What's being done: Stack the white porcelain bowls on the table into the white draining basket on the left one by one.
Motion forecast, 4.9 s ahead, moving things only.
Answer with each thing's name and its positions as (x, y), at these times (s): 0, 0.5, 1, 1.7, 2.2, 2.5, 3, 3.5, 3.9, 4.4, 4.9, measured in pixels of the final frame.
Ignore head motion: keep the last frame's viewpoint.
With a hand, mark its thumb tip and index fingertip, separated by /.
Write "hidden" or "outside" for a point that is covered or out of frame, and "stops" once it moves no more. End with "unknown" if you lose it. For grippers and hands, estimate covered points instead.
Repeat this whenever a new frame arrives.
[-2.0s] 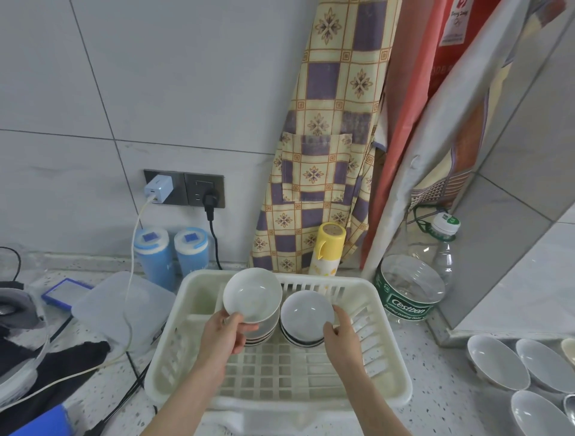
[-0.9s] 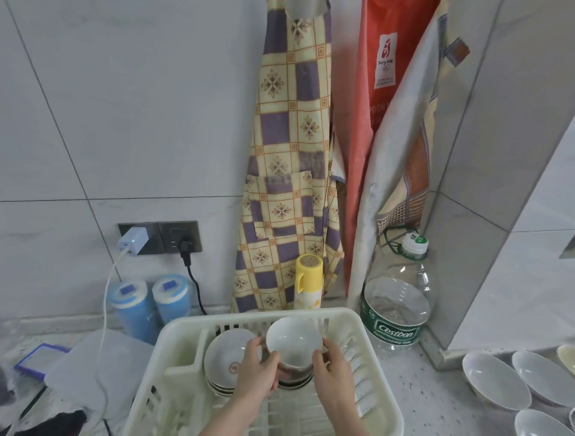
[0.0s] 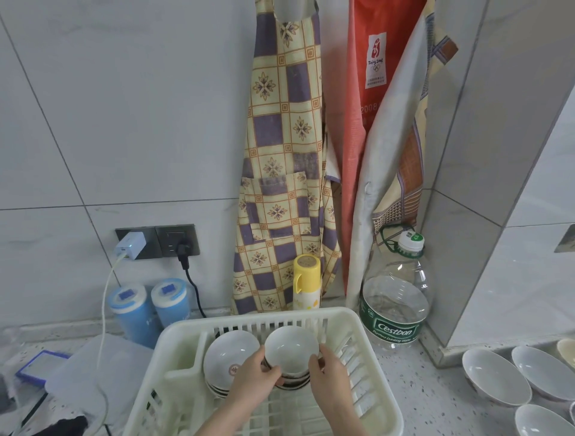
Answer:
white bowl with red emblem: hidden hidden hidden hidden outside outside outside outside outside outside (382, 398)
white porcelain bowl: hidden hidden hidden hidden outside outside outside outside outside outside (474, 421)
left hand: (278, 367)/(279, 346) (283, 371)/(261, 336) (289, 375)/(265, 335) (289, 373)/(270, 335) (272, 366)/(253, 342) (325, 401)/(323, 380) outside outside outside outside outside/(374, 425)
right hand: (314, 355)/(310, 345) (312, 361)/(309, 365) (311, 356)/(302, 380) (314, 355)/(306, 376) (340, 354)/(330, 345) (405, 396)/(391, 386) outside outside outside outside outside

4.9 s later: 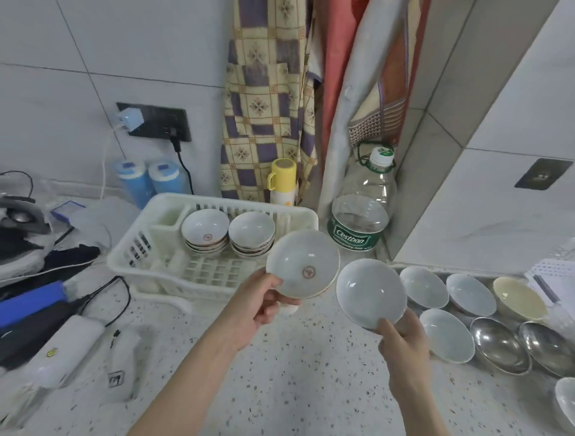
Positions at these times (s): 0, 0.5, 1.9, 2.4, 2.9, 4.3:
white bowl with red emblem: (303, 263) (169, 224) (163, 213) (178, 223) (204, 247) (219, 268)
white porcelain bowl: (371, 294) (255, 247) (218, 271) (223, 271) (205, 276) hidden
left hand: (278, 283)/(286, 274) (151, 244)/(149, 229) (153, 231)/(142, 218) (161, 236)/(157, 223) (178, 244)/(185, 251) (193, 263)/(199, 260)
right hand: (378, 324)/(382, 306) (269, 256)/(268, 242) (234, 278)/(232, 278) (233, 270)/(245, 267) (230, 245)/(216, 253) (237, 270)/(234, 276)

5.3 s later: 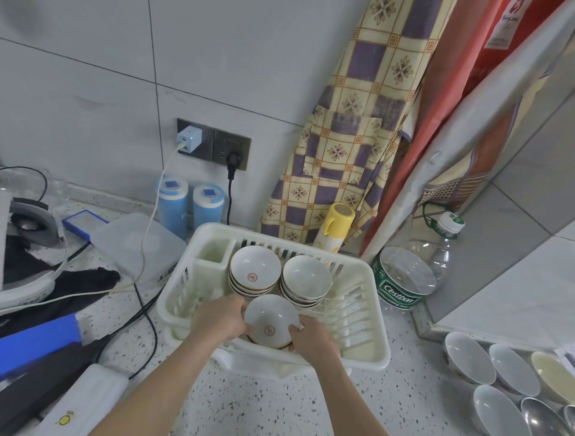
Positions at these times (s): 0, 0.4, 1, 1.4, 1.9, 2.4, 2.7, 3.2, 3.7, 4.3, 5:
white porcelain bowl: (500, 413) (500, 413) (500, 413) (500, 413) (500, 413) (506, 420) (468, 403) (430, 375) (439, 351) (316, 261) (231, 251)
white porcelain bowl with floral pattern: (470, 358) (470, 358) (470, 358) (470, 358) (470, 358) (470, 358) (470, 358) (475, 359) (481, 379) (420, 314) (291, 312)
left hand: (253, 325)/(249, 307) (252, 310)/(244, 308) (248, 287)/(249, 283) (345, 345)/(355, 349) (478, 413)/(467, 408) (492, 435)/(481, 421) (451, 416)/(441, 401) (418, 397)/(407, 380) (425, 376)/(422, 362) (299, 288)/(301, 273) (217, 274)/(216, 259)
right hand: (293, 323)/(288, 323) (297, 318)/(297, 329) (304, 306)/(293, 306) (409, 344)/(398, 342) (517, 391)/(507, 380) (549, 422)/(540, 410) (525, 412)/(518, 412) (479, 382)/(468, 382) (481, 406)/(470, 401) (422, 338)/(412, 330) (312, 311)/(305, 309)

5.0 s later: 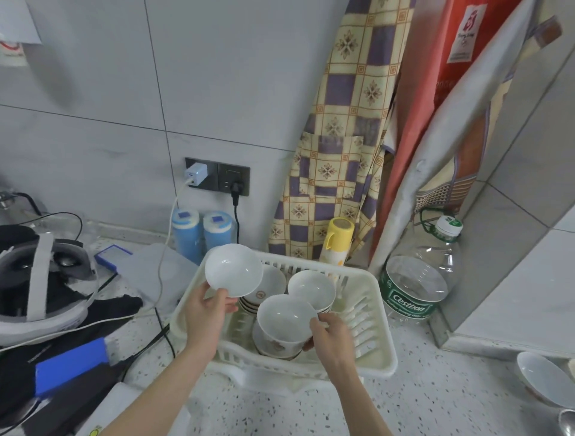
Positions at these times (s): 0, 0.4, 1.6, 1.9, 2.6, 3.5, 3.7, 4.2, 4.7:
white porcelain bowl: (234, 270) (227, 270) (248, 282) (256, 290) (282, 316) (280, 329) stops
white porcelain bowl with floral pattern: (287, 321) (277, 327) (271, 329) (261, 339) (261, 339) hidden hidden hidden hidden
left hand: (223, 291)/(222, 278) (220, 292)/(218, 279) (231, 300)/(232, 288) (235, 304)/(243, 297) (263, 314)/(264, 306) (257, 328)/(259, 318) (260, 329)/(258, 319) (247, 298)/(246, 300) (360, 352)/(373, 355)
right hand: (313, 321)/(306, 320) (307, 329)/(299, 337) (297, 333)/(305, 319) (312, 315)/(307, 317) (306, 333)/(299, 317) (303, 336)/(304, 314) (302, 335)/(301, 313) (319, 317)/(314, 310) (462, 377)/(452, 370)

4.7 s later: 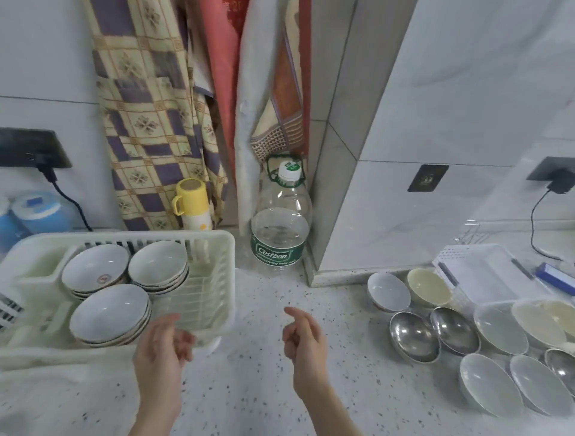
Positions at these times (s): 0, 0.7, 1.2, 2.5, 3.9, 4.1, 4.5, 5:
white porcelain bowl: (491, 385) (491, 385) (484, 382) (362, 314) (192, 309) (194, 309) (195, 311) (187, 312)
white porcelain bowl: (389, 291) (389, 291) (389, 291) (305, 267) (71, 269) (74, 269) (82, 275) (82, 271)
left hand: (175, 320)/(183, 321) (361, 337)/(366, 337) (378, 304)/(374, 311) (279, 286)/(285, 296) (47, 295)/(57, 299) (48, 297)/(60, 300) (55, 297)/(64, 303) (52, 296)/(66, 303)
right hand: (292, 315)/(283, 311) (491, 402)/(492, 415) (488, 406)/(489, 404) (376, 341)/(377, 323) (203, 307)/(208, 308) (207, 312)/(210, 310) (208, 307)/(212, 299) (200, 297)/(201, 310)

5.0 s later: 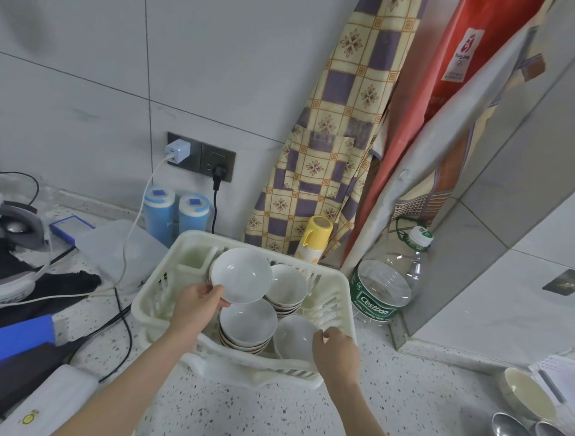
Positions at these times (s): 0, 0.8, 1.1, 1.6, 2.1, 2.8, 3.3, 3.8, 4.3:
white porcelain bowl: (242, 275) (315, 327) (310, 335) (305, 335) stops
left hand: (217, 290)/(227, 300) (297, 314)/(297, 322) (294, 335)/(283, 344) (292, 351)/(279, 353) (299, 348)/(292, 354) (306, 355)/(309, 344) outside outside outside
right hand: (323, 330)/(319, 342) (339, 345)/(336, 349) (336, 348)/(331, 350) (328, 348)/(329, 335) (319, 345)/(325, 336) (355, 345)/(350, 337) outside outside outside

